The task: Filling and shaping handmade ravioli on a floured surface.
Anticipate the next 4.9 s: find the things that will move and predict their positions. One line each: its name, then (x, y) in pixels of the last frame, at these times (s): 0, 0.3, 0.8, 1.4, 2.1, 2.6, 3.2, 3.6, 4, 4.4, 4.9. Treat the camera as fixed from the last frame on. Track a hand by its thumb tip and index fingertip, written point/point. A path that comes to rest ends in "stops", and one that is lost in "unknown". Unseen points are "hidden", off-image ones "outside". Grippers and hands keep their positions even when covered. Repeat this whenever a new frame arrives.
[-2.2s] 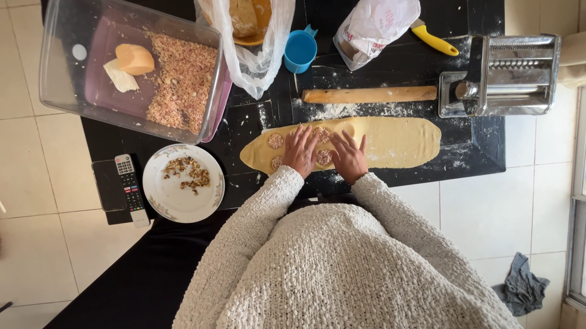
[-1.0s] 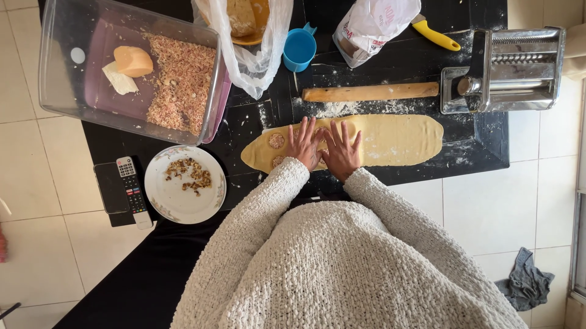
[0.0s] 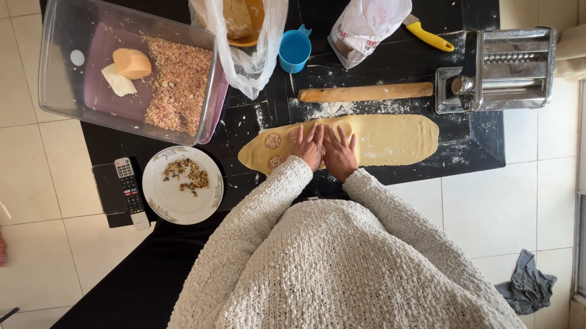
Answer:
left hand: (317, 147)/(320, 123) (307, 144)/(311, 121) (312, 146)/(317, 125) (307, 145)/(312, 119) (305, 147)/(308, 119) (307, 150)/(310, 121) (310, 149)/(315, 123) (310, 151)/(313, 121) (310, 152)/(315, 127) (311, 152)/(316, 138) (314, 150)/(318, 139)

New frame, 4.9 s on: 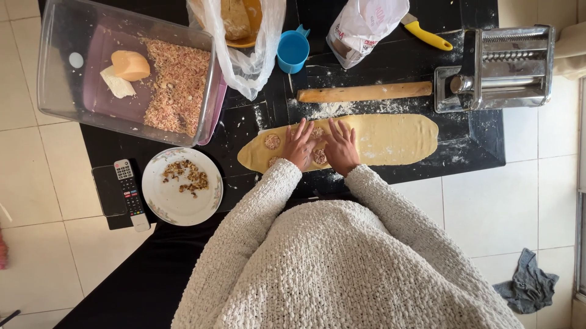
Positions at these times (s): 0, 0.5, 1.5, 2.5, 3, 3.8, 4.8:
left hand: (314, 150)/(318, 139) (309, 147)/(319, 141) (311, 147)/(316, 129) (310, 153)/(312, 141) (312, 150)/(319, 130) (315, 149)/(316, 122) (307, 140)/(309, 125)

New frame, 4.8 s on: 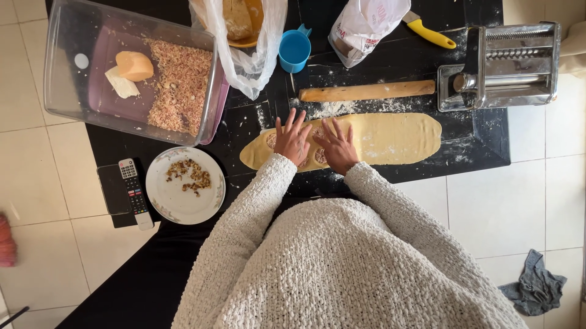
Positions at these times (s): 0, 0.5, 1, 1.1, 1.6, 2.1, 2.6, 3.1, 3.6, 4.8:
left hand: (306, 142)/(309, 127) (300, 148)/(305, 133) (301, 150)/(307, 138) (302, 150)/(309, 138) (315, 153)/(326, 134) (316, 150)/(325, 133) (317, 151)/(320, 134) (314, 150)/(320, 136) (314, 145)/(315, 133) (315, 147)/(318, 127)
right hand: (325, 151)/(313, 137) (314, 157)/(308, 141) (316, 151)/(313, 135) (316, 149)/(313, 135) (337, 146)/(330, 135) (332, 150)/(325, 134) (327, 149)/(322, 130) (331, 148)/(323, 134) (331, 148)/(320, 137) (329, 144)/(320, 130)

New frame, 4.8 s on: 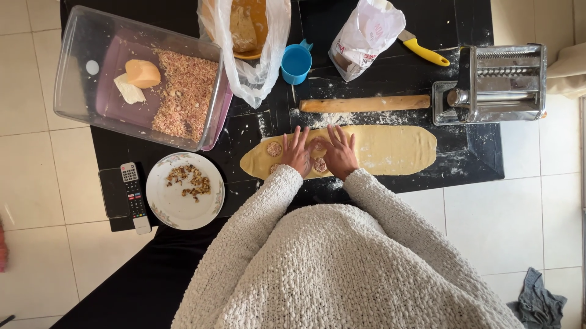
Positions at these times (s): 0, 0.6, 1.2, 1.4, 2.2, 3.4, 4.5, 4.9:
left hand: (314, 157)/(317, 137) (312, 153)/(313, 142) (314, 155)/(314, 145) (317, 158)/(319, 144) (317, 159)/(328, 136) (294, 147)/(292, 130) (132, 123)/(126, 113) (117, 117)/(112, 104)
right hand: (328, 154)/(320, 140) (327, 154)/(320, 145) (329, 147)/(327, 144) (328, 151)/(324, 145) (344, 132)/(343, 127) (304, 141)/(302, 134) (172, 122)/(168, 114) (184, 96)/(178, 94)

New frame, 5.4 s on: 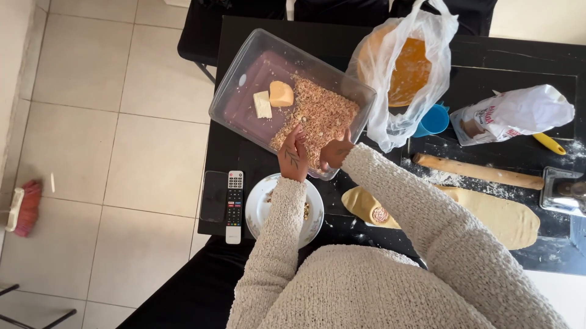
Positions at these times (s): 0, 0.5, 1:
right hand: (330, 159)/(325, 165) (343, 154)/(343, 155) (339, 141)/(333, 144)

